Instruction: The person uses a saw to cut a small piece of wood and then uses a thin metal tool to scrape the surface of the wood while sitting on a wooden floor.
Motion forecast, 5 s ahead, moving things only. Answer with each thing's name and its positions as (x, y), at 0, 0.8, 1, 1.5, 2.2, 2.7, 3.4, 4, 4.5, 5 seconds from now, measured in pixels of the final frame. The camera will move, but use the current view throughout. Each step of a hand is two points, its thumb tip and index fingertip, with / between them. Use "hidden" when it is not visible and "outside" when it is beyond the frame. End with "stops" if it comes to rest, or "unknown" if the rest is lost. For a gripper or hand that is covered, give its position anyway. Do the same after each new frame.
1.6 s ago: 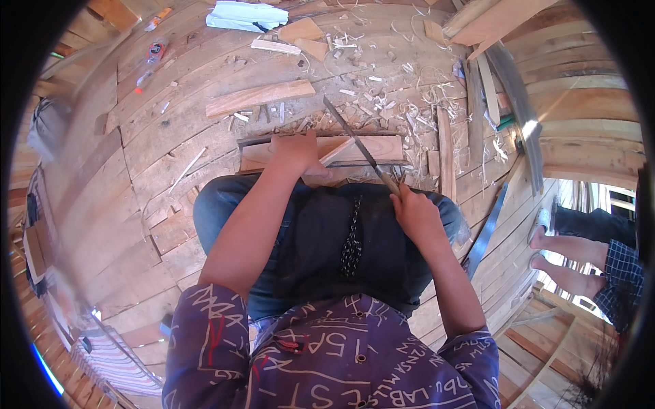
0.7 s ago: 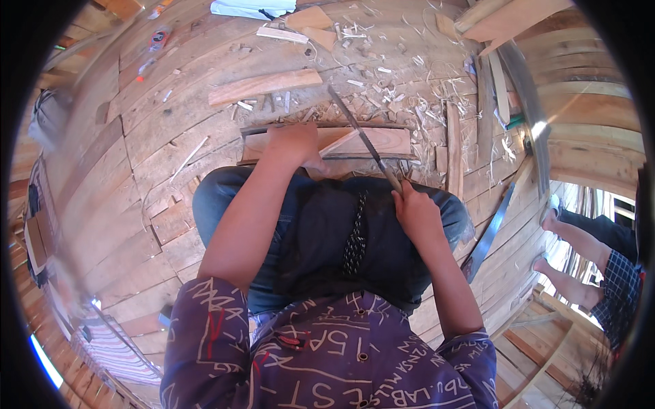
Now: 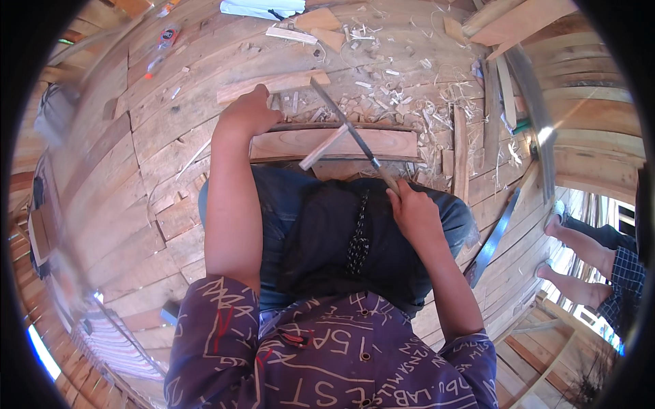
small pale wooden block: (323, 147) (322, 153) (325, 146) (329, 131) (321, 145) (312, 147) (342, 140) (426, 218) (431, 225) (432, 224)
pull saw with long wooden handle: (364, 148) (356, 147) (362, 141) (357, 140) (360, 141) (359, 148) (415, 163) (466, 224) (448, 239) (447, 240)
left hand: (279, 116)/(264, 96) (291, 133)/(274, 126) (311, 150)/(294, 137) (316, 152)/(312, 143) (286, 178)/(276, 160) (300, 178)/(285, 155) (341, 161)/(342, 155) (417, 235)/(415, 207) (426, 242)/(423, 212) (425, 242)/(422, 212)
right hand: (391, 192)/(400, 191) (386, 184)/(396, 183) (389, 184)/(398, 183) (390, 178)/(399, 177) (396, 179)/(405, 178) (394, 185)/(403, 185) (415, 227)/(422, 226) (464, 261)/(451, 272) (449, 269)/(438, 284) (446, 270)/(435, 286)

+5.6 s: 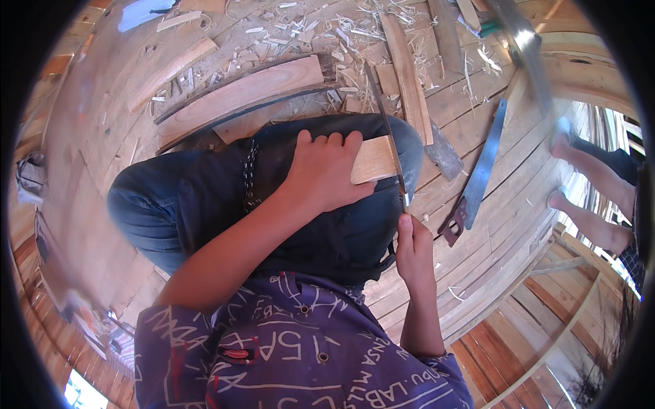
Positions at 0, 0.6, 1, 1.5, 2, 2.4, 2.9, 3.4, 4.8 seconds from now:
small pale wooden block: (368, 161) (377, 163) (378, 161) (379, 161) (376, 163) (376, 161) (373, 164) (376, 163) (379, 170)
pull saw with long wooden handle: (400, 178) (417, 199) (420, 202) (421, 206) (414, 184) (416, 186) (412, 192) (417, 211) (418, 197)
right hand: (406, 213)/(400, 239) (416, 239)/(410, 260) (418, 246)/(410, 268) (417, 250)/(409, 270) (410, 236)/(403, 258) (413, 237)/(407, 259) (406, 239)/(401, 258) (411, 254)/(403, 273) (412, 247)/(402, 268)

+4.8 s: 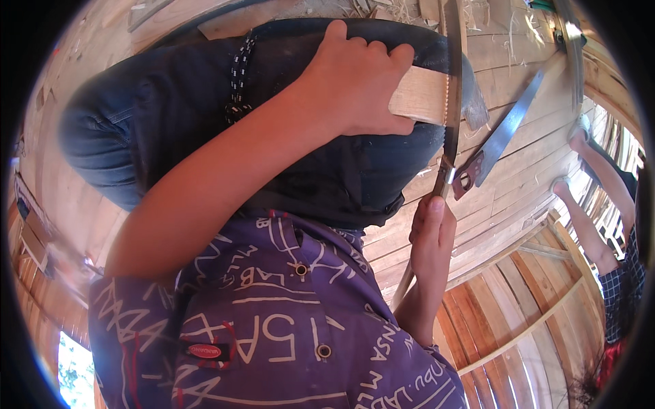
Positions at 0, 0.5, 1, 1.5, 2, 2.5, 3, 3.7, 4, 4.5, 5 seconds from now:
small pale wooden block: (413, 94) (414, 88) (419, 83) (421, 82) (417, 77) (415, 72) (415, 73) (386, 69) (386, 74) (384, 77) (386, 71)
pull saw with long wooden handle: (452, 138) (454, 126) (463, 122) (463, 159) (458, 155) (461, 113) (498, 147) (510, 154) (506, 161) (473, 155) (467, 149)
left hand: (394, 117)/(390, 66) (395, 116)/(386, 65) (399, 112)/(388, 64) (404, 108)/(386, 62) (401, 99)/(381, 53) (401, 97)/(382, 52) (403, 94)/(390, 46) (391, 101)/(381, 86) (397, 108)/(379, 96) (392, 108)/(372, 97) (351, 81)/(379, 44)
right hand: (437, 196)/(418, 219) (443, 184)/(424, 210) (446, 184)/(427, 208) (450, 214)/(426, 234) (445, 213)/(424, 233) (449, 175)/(431, 199) (472, 199)/(443, 214) (475, 210)/(440, 218) (471, 211)/(437, 223) (446, 204)/(422, 211) (451, 145)/(447, 153)

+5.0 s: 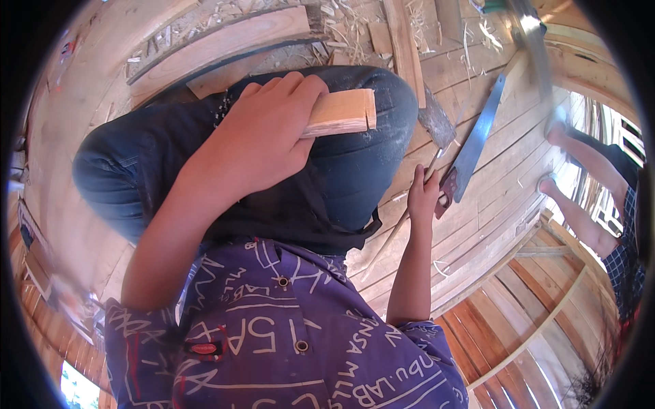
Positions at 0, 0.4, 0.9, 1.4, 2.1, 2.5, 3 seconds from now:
small pale wooden block: (330, 112) (293, 90) (290, 101) (228, 107) (188, 149) (221, 70) (273, 21)
pull saw with long wooden handle: (431, 167) (437, 148) (430, 143) stops
hand saw with tapered blade and brown grip: (475, 146) (475, 146) (475, 146) (479, 150) (479, 161) (486, 161) (505, 162)
left hand: (303, 126)/(320, 91) (276, 113)/(267, 64) (293, 129)/(297, 103) (247, 132)/(245, 105) (208, 165)/(208, 118) (243, 89)/(232, 43) (271, 42)/(265, 9)
right hand: (420, 166)/(420, 174) (409, 173)/(423, 173) (404, 178)/(420, 171) (433, 184)/(445, 183) (435, 204)/(449, 194) (424, 200)/(434, 190) (465, 204)/(464, 207)

